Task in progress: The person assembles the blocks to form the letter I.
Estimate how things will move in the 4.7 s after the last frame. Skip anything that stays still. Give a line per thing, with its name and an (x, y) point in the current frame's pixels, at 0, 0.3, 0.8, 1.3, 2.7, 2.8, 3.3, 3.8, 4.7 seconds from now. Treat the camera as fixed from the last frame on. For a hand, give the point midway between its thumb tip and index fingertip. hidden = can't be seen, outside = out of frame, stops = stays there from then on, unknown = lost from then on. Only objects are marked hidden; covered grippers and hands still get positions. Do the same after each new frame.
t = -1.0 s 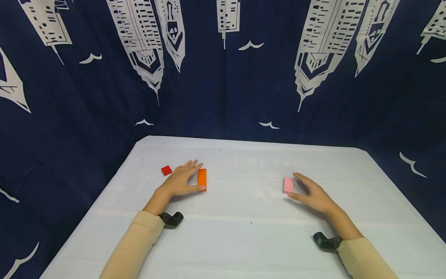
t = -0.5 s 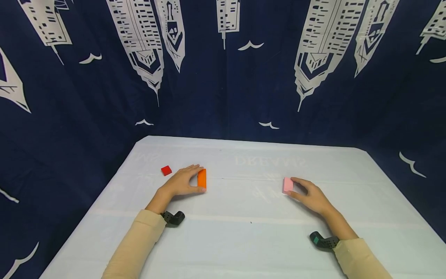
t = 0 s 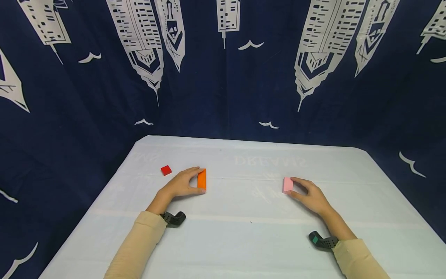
orange rectangular block: (202, 180) (202, 180) (202, 180) (202, 180) (220, 173) (221, 172) (226, 173) (232, 173) (241, 177)

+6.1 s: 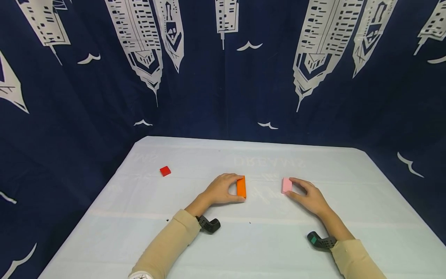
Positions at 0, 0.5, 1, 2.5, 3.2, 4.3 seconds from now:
pink rectangular block: (287, 185) (287, 185) (288, 188) (262, 187) (248, 195) (243, 206)
right hand: (294, 186) (294, 186) (295, 187) (268, 187) (254, 196) (249, 206)

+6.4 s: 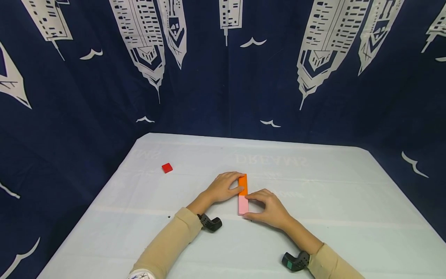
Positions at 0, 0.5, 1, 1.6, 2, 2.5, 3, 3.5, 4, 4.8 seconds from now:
right hand: (249, 207) (250, 203) (250, 192) (248, 189) (248, 191) stops

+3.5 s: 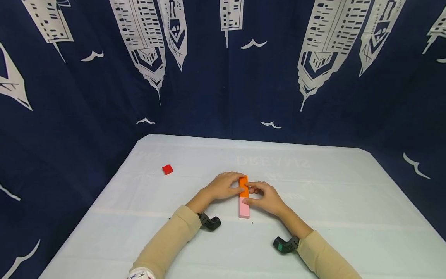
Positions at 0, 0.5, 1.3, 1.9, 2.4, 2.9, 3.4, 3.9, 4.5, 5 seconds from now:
small red square block: (167, 170) (167, 170) (167, 170) (167, 170) (167, 170) (168, 170) (168, 170) (168, 169) (169, 166) (174, 162)
left hand: (249, 182) (238, 173) (200, 162) (185, 161) (178, 165) (176, 168) (175, 168) (175, 168) (177, 165) (182, 161)

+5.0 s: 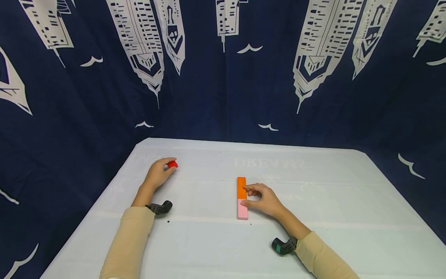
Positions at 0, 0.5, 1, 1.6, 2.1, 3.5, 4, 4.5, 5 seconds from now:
small red square block: (172, 164) (178, 161) (184, 160) (191, 160) (199, 159) (213, 159) (219, 158) (224, 158) (228, 159)
left hand: (180, 163) (185, 160) (192, 159) (199, 158) (206, 158) (221, 159) (227, 157) (233, 157) (237, 158)

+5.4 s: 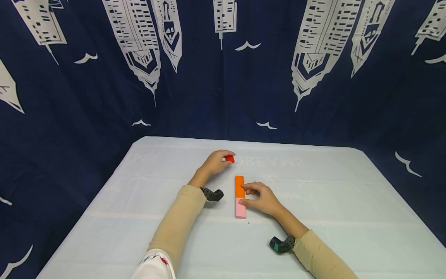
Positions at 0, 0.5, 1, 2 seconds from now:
small red square block: (229, 159) (235, 163) (239, 167) hidden
left hand: (238, 159) (244, 162) (247, 166) unknown

